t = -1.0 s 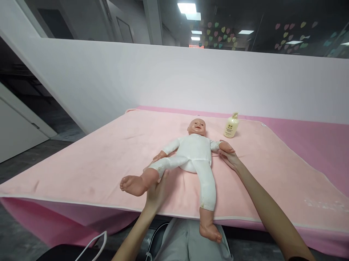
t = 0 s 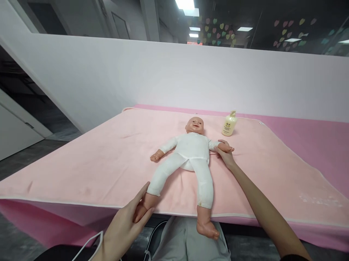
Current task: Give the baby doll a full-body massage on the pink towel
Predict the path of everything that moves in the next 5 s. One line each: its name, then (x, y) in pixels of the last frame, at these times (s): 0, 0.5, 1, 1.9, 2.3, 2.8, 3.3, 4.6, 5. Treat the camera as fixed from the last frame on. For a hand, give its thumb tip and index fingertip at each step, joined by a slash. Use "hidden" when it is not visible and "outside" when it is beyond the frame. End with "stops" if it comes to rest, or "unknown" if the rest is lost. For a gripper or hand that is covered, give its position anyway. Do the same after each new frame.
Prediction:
left hand: (152, 207)/(150, 183) (155, 204)/(147, 189) (155, 207)/(147, 193) (155, 209)/(146, 195) (155, 208)/(147, 195) (155, 208)/(146, 195) (154, 201)/(146, 188) (185, 168)/(184, 154) (179, 162)/(177, 149)

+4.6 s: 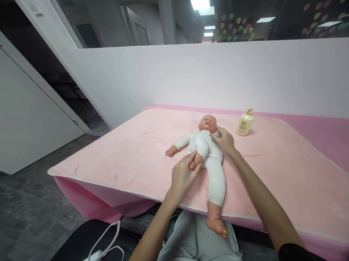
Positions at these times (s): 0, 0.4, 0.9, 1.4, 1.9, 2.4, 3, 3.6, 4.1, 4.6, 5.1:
left hand: (198, 164)/(197, 151) (192, 157)/(190, 145) (186, 158)/(183, 146) (206, 160)/(207, 148) (161, 187)/(158, 175) (202, 161)/(202, 145) (161, 181)/(157, 168) (199, 159)/(194, 145) (170, 169)/(165, 156) (168, 173)/(164, 159) (197, 154)/(191, 141)
right hand: (211, 134)/(213, 126) (210, 132)/(214, 125) (210, 136)/(211, 127) (207, 139)/(205, 131) (239, 137)/(238, 135) (211, 141)/(208, 135) (232, 133)/(232, 132) (215, 140)/(210, 135) (226, 130)/(226, 130) (234, 129)/(232, 124) (216, 141)/(212, 138)

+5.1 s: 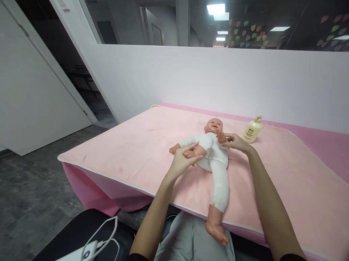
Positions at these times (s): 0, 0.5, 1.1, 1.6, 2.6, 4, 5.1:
left hand: (204, 156)/(198, 142) (166, 180)/(164, 166) (209, 157)/(203, 143) (210, 157)/(205, 143) (215, 159)/(212, 144) (205, 159)/(202, 145) (185, 150)/(182, 140)
right hand: (222, 145)/(218, 141) (242, 140)/(241, 140) (219, 147)/(214, 143) (219, 148)/(216, 146) (222, 149)/(217, 146) (228, 145)/(224, 139) (248, 156)/(248, 156)

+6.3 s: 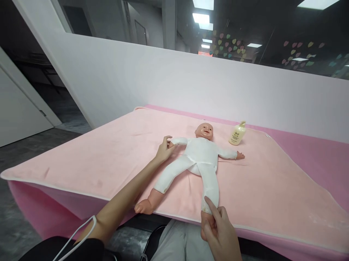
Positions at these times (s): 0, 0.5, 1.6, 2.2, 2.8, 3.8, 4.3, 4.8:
left hand: (177, 145)/(173, 137) (170, 143)/(169, 137) (193, 145)/(200, 134) (180, 137)/(178, 134) (193, 146)/(200, 140) (187, 139)/(185, 130) (193, 148)/(199, 140) (180, 136)/(178, 133)
right hand: (208, 216)/(206, 197) (207, 220)/(209, 198) (214, 157)/(222, 146) (231, 221)/(235, 211) (212, 162)/(212, 156) (223, 198)/(228, 190) (207, 170)/(209, 164) (220, 217)/(222, 207)

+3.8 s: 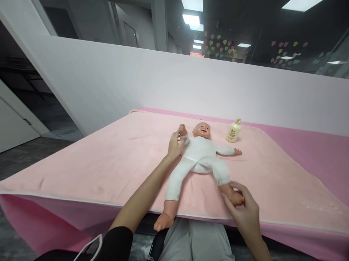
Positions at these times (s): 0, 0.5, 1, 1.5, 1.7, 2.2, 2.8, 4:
left hand: (185, 139)/(183, 130) (192, 147)/(197, 139) (178, 137)/(176, 134) (193, 147)/(199, 144) (191, 146)/(197, 141) (174, 138)/(172, 136) (193, 149)/(198, 141) (190, 147)/(196, 141)
right hand: (225, 193)/(228, 186) (207, 167)/(208, 162) (222, 212)/(224, 202) (208, 166)/(211, 161) (206, 167)/(208, 162) (222, 211)/(225, 201) (206, 165)/(209, 159) (208, 170)/(210, 163)

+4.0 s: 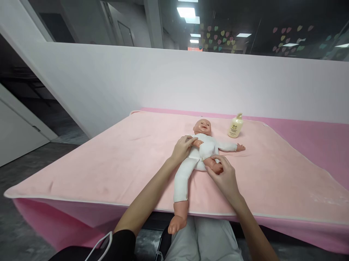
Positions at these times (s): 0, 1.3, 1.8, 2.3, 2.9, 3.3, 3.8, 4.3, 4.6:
left hand: (190, 144)/(197, 138) (178, 136)/(174, 130) (167, 141)/(154, 134) (162, 138)/(155, 132) (184, 147)/(187, 146) stops
right hand: (209, 167)/(211, 160) (231, 206)/(235, 197) (239, 204)/(238, 196) (224, 149)/(223, 152) (223, 153)/(221, 155) stops

